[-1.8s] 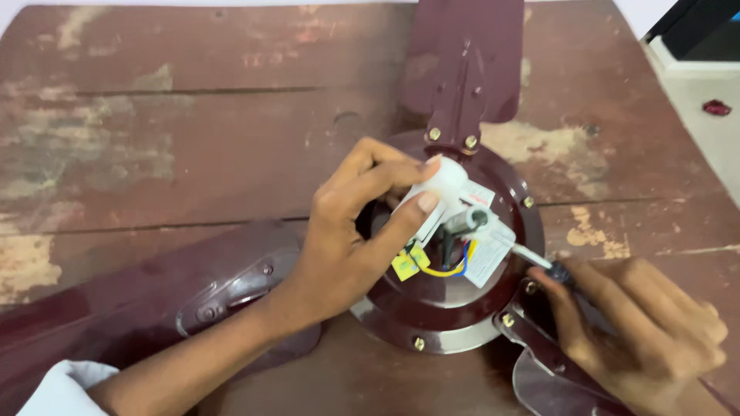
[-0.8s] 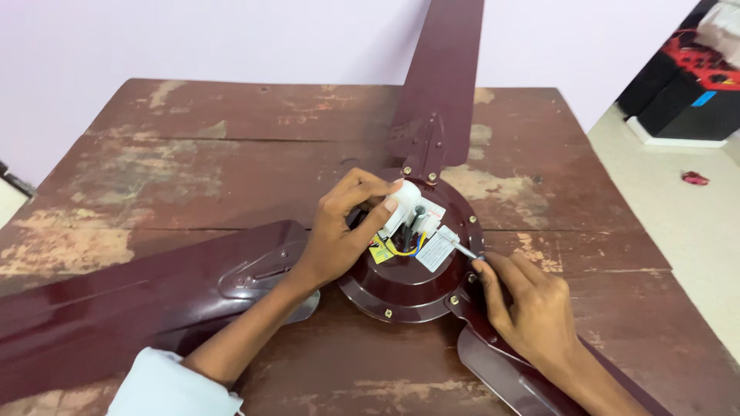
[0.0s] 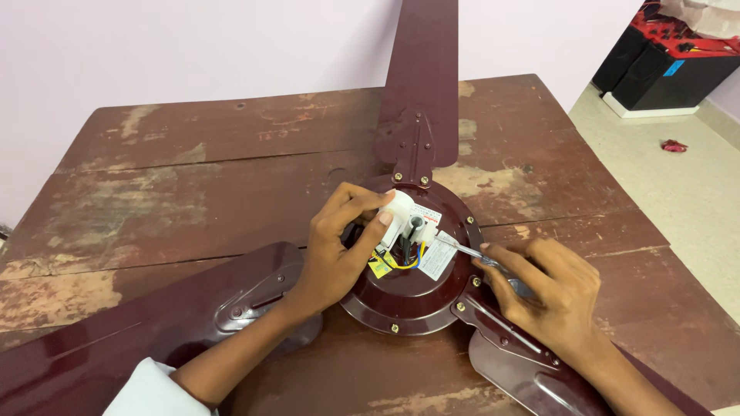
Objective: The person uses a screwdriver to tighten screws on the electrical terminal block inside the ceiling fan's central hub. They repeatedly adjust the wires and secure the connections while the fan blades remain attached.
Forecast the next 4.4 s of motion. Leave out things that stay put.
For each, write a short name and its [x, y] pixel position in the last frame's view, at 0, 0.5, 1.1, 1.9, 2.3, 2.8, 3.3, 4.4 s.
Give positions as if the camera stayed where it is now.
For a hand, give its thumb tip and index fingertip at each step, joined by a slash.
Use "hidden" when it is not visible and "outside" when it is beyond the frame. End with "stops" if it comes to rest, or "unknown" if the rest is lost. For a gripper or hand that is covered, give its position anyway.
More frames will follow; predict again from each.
screwdriver with dark handle: [491, 263] [489, 271] [494, 264] [491, 274] [489, 280] [484, 270] stops
left hand: [387, 218]/[392, 196] [387, 218]/[392, 196] [389, 217]/[394, 194] [392, 222]/[399, 188] [387, 212]/[406, 181] [389, 202]/[403, 199] [385, 202]/[402, 197] [382, 200]/[395, 194]
right hand: [484, 267]/[493, 244] [489, 274]/[498, 258] [495, 269]/[504, 246] [494, 279]/[503, 260] [486, 289]/[491, 263] [486, 282]/[489, 258] [489, 278]/[493, 260] [493, 279]/[499, 262]

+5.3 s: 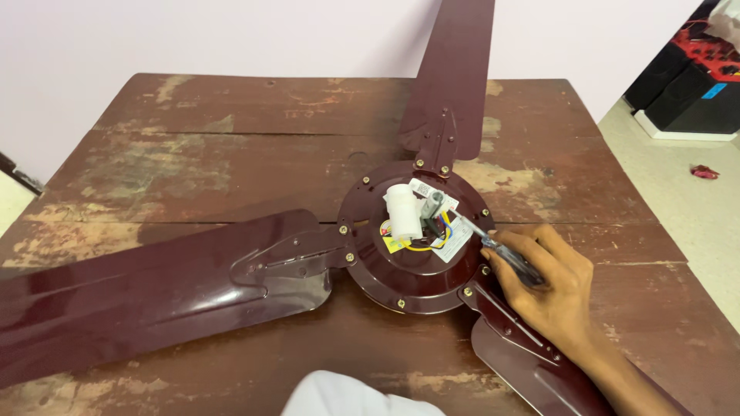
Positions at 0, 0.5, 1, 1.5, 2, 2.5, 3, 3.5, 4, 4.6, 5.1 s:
left hand: [545, 362]/[561, 351] [570, 342]/[583, 324] [475, 210]/[463, 184] [450, 220]/[442, 172] [437, 211]/[442, 194] [433, 209]/[436, 200] [433, 211]/[435, 201] [427, 210]/[431, 198] stops

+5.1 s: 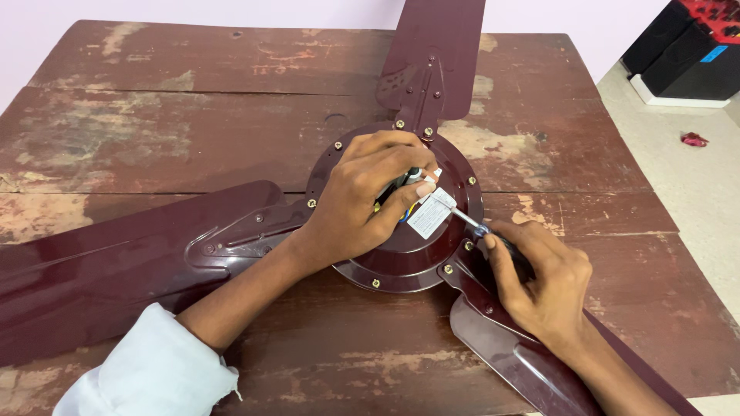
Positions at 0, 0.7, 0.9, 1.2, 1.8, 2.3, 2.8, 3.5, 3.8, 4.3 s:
screwdriver with dark handle: [482, 231] [483, 233] [481, 232] [487, 232] [486, 233] [480, 247] [491, 228] [484, 238] stops
right hand: [492, 235]/[494, 220] [481, 248]/[493, 221] [483, 239]/[486, 217] [486, 240]/[494, 219] [485, 242]/[498, 216] [496, 231]/[500, 232] [501, 230]/[514, 223] [494, 238]/[501, 230] stops

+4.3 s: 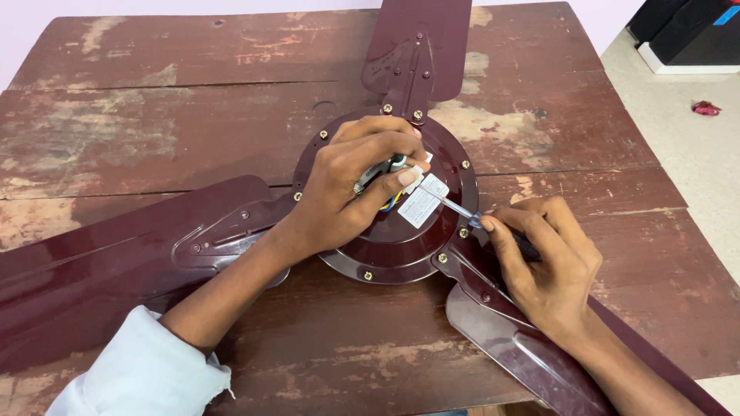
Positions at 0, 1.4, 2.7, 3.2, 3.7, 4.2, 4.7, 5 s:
right hand: [487, 221]/[493, 216] [484, 229]/[485, 205] [481, 231]/[486, 210] [478, 229]/[482, 208] [477, 232]/[483, 212] [481, 235]/[495, 214] [484, 224]/[486, 218] [474, 239]/[488, 219]

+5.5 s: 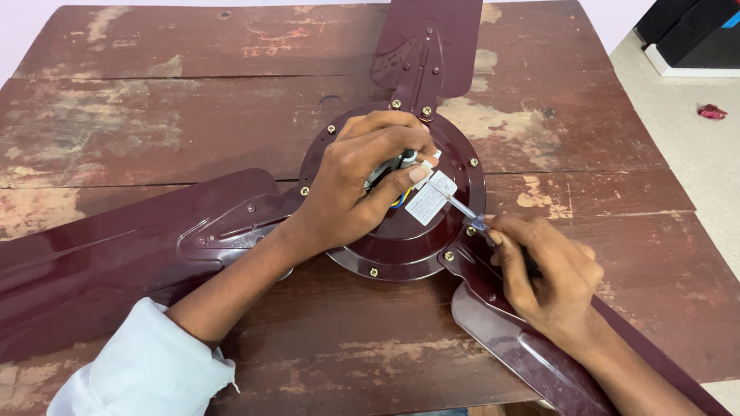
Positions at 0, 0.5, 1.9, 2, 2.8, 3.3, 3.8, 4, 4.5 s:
right hand: [496, 228]/[495, 218] [486, 233]/[498, 213] [485, 221]/[489, 201] [485, 222]/[489, 202] [473, 240]/[479, 209] [488, 224]/[491, 212] [487, 233]/[491, 212] stops

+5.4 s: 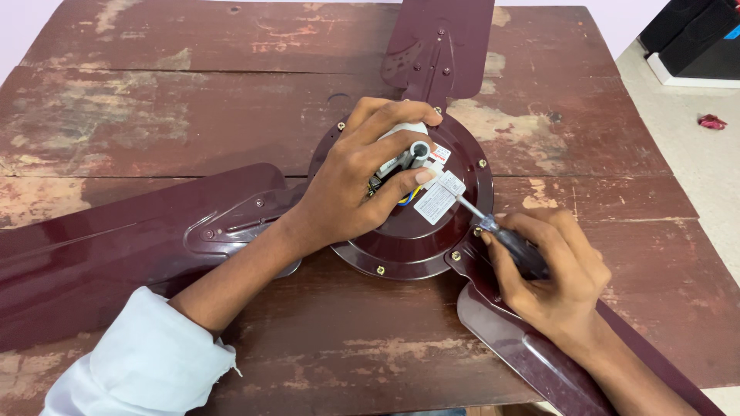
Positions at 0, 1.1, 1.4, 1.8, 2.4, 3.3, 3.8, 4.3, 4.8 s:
right hand: [495, 234]/[508, 219] [497, 234]/[504, 225] [492, 234]/[500, 220] [498, 235]/[503, 218] [484, 240]/[500, 215] [494, 238]/[489, 210] [498, 238]/[498, 215] [500, 238]/[485, 217] [488, 227]/[495, 200]

